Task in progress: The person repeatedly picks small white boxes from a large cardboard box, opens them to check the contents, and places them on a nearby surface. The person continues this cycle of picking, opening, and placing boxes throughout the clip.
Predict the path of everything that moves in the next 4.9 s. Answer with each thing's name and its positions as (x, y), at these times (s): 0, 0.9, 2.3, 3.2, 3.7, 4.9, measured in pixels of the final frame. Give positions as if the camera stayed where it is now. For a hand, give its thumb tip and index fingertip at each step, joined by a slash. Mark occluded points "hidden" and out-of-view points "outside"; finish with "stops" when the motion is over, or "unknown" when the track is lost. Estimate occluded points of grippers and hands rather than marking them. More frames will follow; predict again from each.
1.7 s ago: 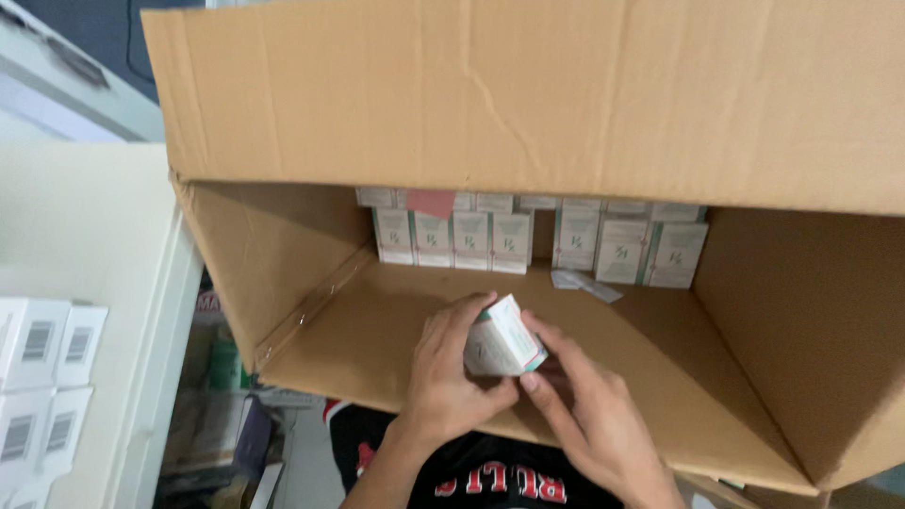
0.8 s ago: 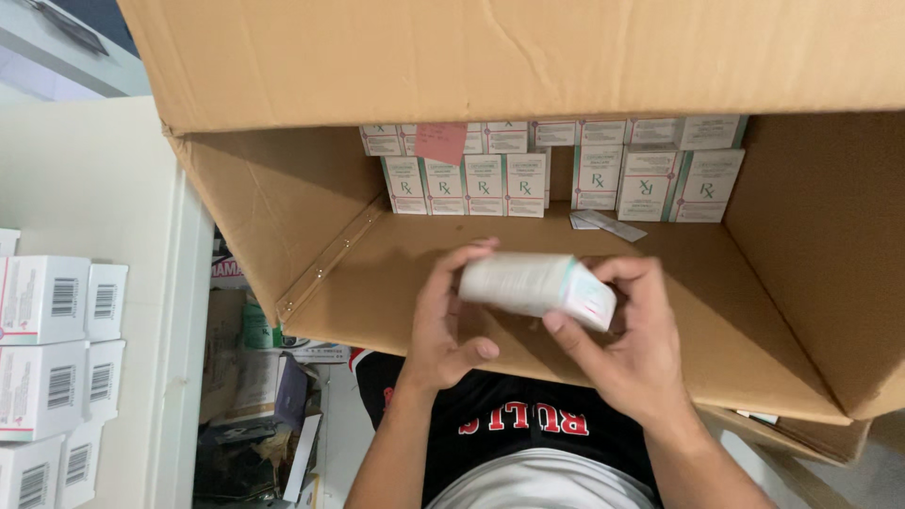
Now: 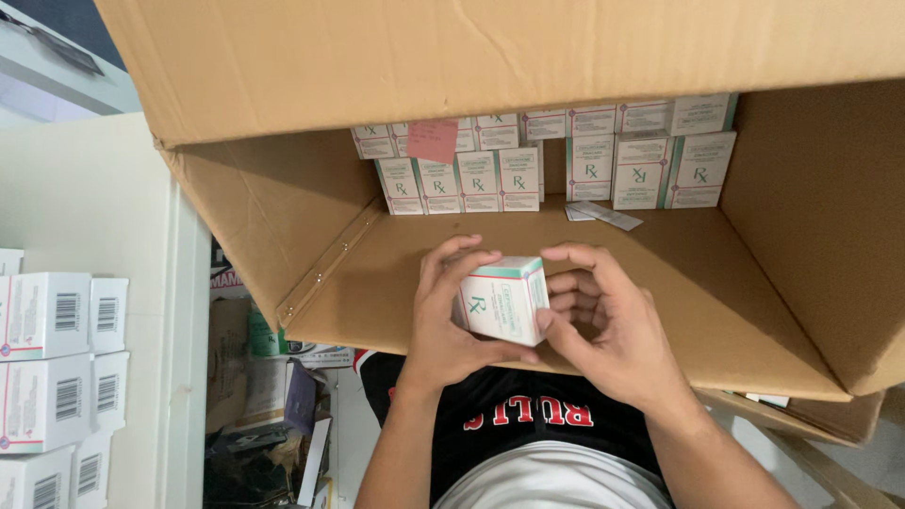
small white Rx medicine box: (503, 300) (511, 293) (499, 286) (496, 309) (486, 284) (508, 287)
left hand: (532, 354)/(496, 262) (523, 323)/(496, 258) (522, 336)/(473, 257) (513, 368)/(476, 269) (488, 340)/(441, 248) (489, 307)/(471, 260)
right hand: (542, 316)/(547, 253) (579, 312)/(536, 296) (529, 332)/(538, 305) (520, 363)/(529, 268) (535, 321)/(526, 287) (570, 294)/(560, 278)

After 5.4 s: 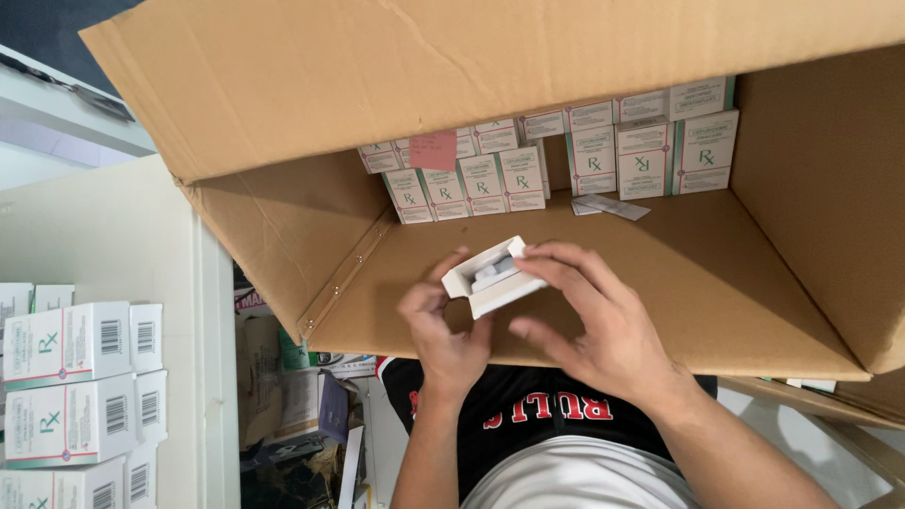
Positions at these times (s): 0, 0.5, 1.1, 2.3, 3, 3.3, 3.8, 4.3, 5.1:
small white Rx medicine box: (492, 277) (513, 279) (508, 280) (418, 334) (10, 477) stops
small white Rx medicine box: (522, 178) (522, 178) (522, 178) (522, 178) (522, 178) (522, 178) (525, 173) (510, 227) (497, 275)
left hand: (492, 297)/(444, 283) (487, 311)/(504, 285) (494, 309)/(482, 299) (476, 369)/(403, 315) (161, 403)/(67, 408) (463, 236)/(474, 184) (512, 182)/(525, 137) (510, 236)/(523, 195) (505, 330)/(468, 248)
right hand: (523, 328)/(527, 266) (553, 285)/(552, 258) (558, 287)/(534, 265) (512, 326)/(501, 275) (497, 357)/(476, 293) (501, 364)/(479, 294) (506, 365)/(490, 291) (510, 332)/(510, 259) (529, 320)/(526, 234)

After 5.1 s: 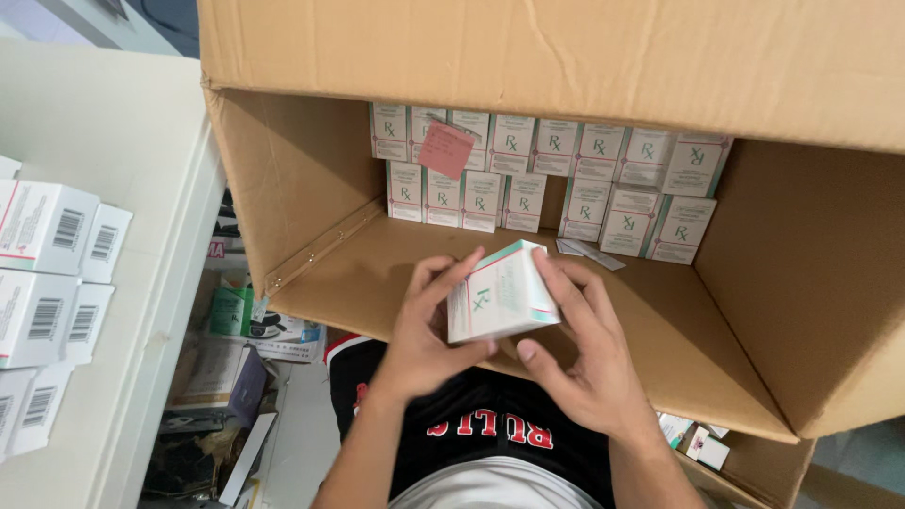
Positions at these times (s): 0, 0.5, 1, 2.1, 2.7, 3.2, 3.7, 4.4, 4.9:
small white Rx medicine box: (502, 293) (501, 278) (486, 296) (483, 271) (455, 261) (471, 256) (604, 222) (482, 245) (510, 285)
left hand: (494, 349)/(479, 260) (501, 338)/(435, 232) (494, 334)/(451, 267) (504, 303)/(449, 246) (481, 288)/(414, 249) (494, 281)/(418, 238) (599, 261)/(583, 209) (510, 280)/(449, 229) (519, 328)/(512, 258)
right hand: (527, 341)/(548, 258) (538, 312)/(572, 258) (540, 314)/(549, 260) (544, 295)/(577, 231) (495, 342)/(491, 279) (509, 321)/(551, 241) (591, 284)/(715, 256) (537, 301)/(583, 239) (552, 298)/(561, 254)

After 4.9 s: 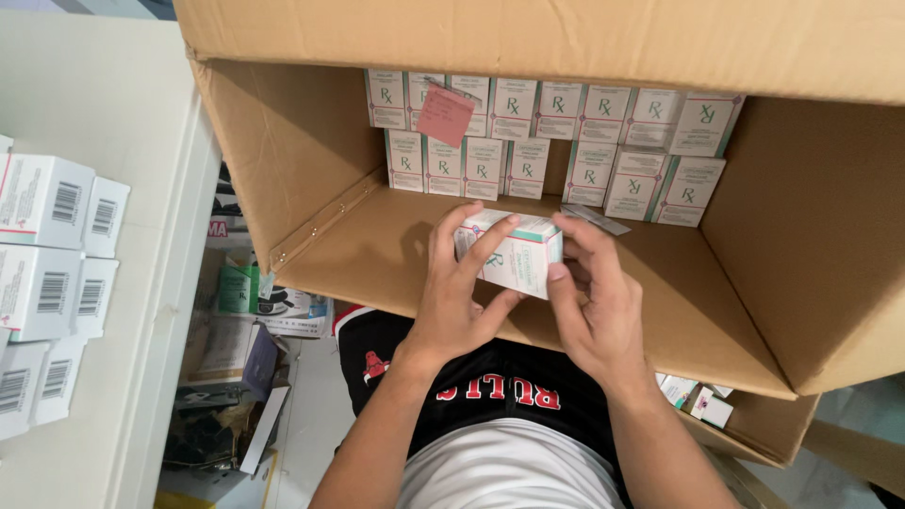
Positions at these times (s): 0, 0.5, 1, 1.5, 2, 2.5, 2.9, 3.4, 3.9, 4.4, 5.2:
small white Rx medicine box: (509, 253) (507, 260) (509, 263) (522, 269) (516, 280) (521, 271) (515, 275) (523, 273) (510, 279) (514, 274) (525, 284)
left hand: (519, 298)/(511, 225) (521, 298)/(523, 234) (527, 300)/(509, 234) (532, 301)/(524, 242) (518, 307)/(516, 244) (517, 302)/(512, 239) (516, 303)/(514, 243) (517, 301)/(514, 239) (516, 305)/(519, 249) (514, 305)/(514, 243) (531, 313)/(534, 254)
right hand: (553, 266)/(562, 220) (541, 279)/(551, 233) (568, 279)/(562, 247) (541, 287)/(540, 259) (540, 281)/(537, 267) (535, 277)/(539, 250) (531, 284)/(545, 273) (532, 282)/(542, 257) (521, 276)/(540, 265) (523, 279)/(530, 264) (530, 275)/(550, 256)

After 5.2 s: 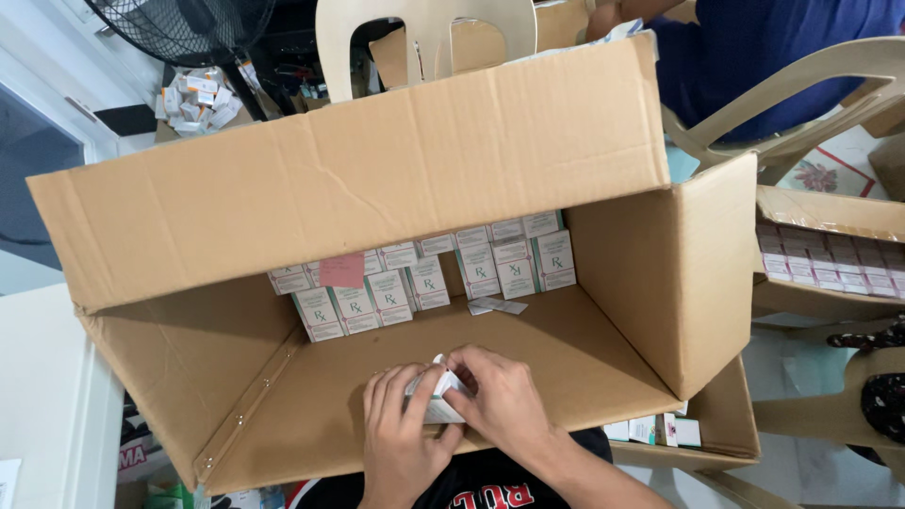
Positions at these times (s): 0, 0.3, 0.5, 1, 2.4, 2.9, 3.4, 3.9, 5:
small white Rx medicine box: (440, 393) (440, 390) (435, 381) (425, 385) (416, 396) (416, 389) (407, 385) (409, 390) outside
left hand: (455, 417)/(435, 365) (456, 409)/(435, 358) (455, 405)/(432, 354) (453, 418)/(412, 356) (428, 402)/(388, 373) (429, 401)/(393, 396) (428, 397)/(392, 396) (430, 395)/(399, 375) (19, 492)/outside
right hand: (443, 383)/(454, 360) (457, 376)/(452, 355) (462, 370)/(459, 350) (480, 362)/(459, 348) (449, 391)/(449, 362) (442, 403)/(439, 379) (446, 392)/(437, 376) (450, 390)/(452, 337) (416, 436)/(406, 389)

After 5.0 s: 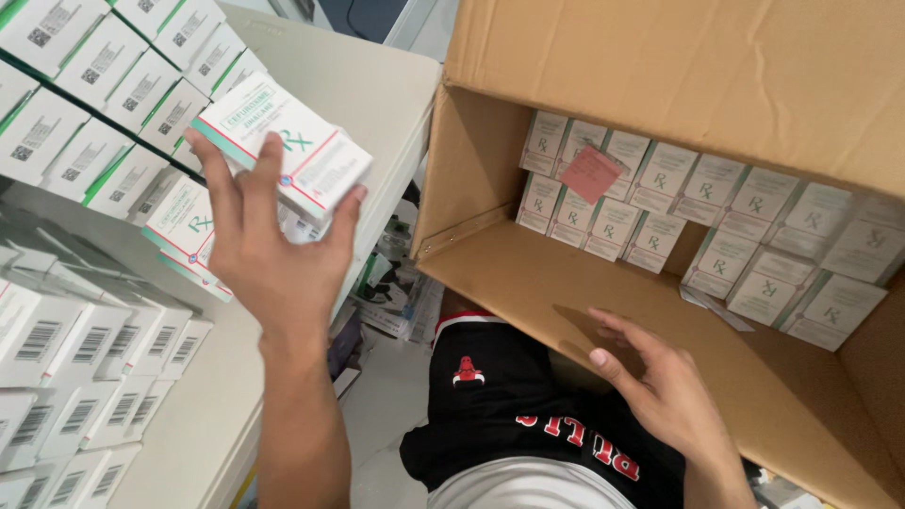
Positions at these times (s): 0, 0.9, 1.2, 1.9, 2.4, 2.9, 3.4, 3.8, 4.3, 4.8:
small white Rx medicine box: (283, 146) (305, 180) stops
small white Rx medicine box: (660, 177) (660, 177) (660, 177) (640, 188) (656, 303) (634, 308) (618, 311) (630, 308) (627, 290) (626, 290)
left hand: (354, 194)/(273, 144) (491, 197)/(474, 164) (637, 213)/(638, 186) (641, 200)/(652, 186) (653, 312)/(627, 249) (611, 348)/(620, 274) (606, 354)/(623, 287) (618, 364)/(606, 266) (597, 339)/(576, 256) (604, 310)/(573, 239)
right hand: (596, 353)/(600, 310) (607, 338)/(617, 306) (613, 337)/(624, 312) (618, 342)/(625, 311) (643, 336)/(676, 286) (672, 343)/(682, 309) (640, 349)/(664, 297) (646, 345)/(667, 295) (656, 338)/(662, 320) (656, 339)/(694, 289)

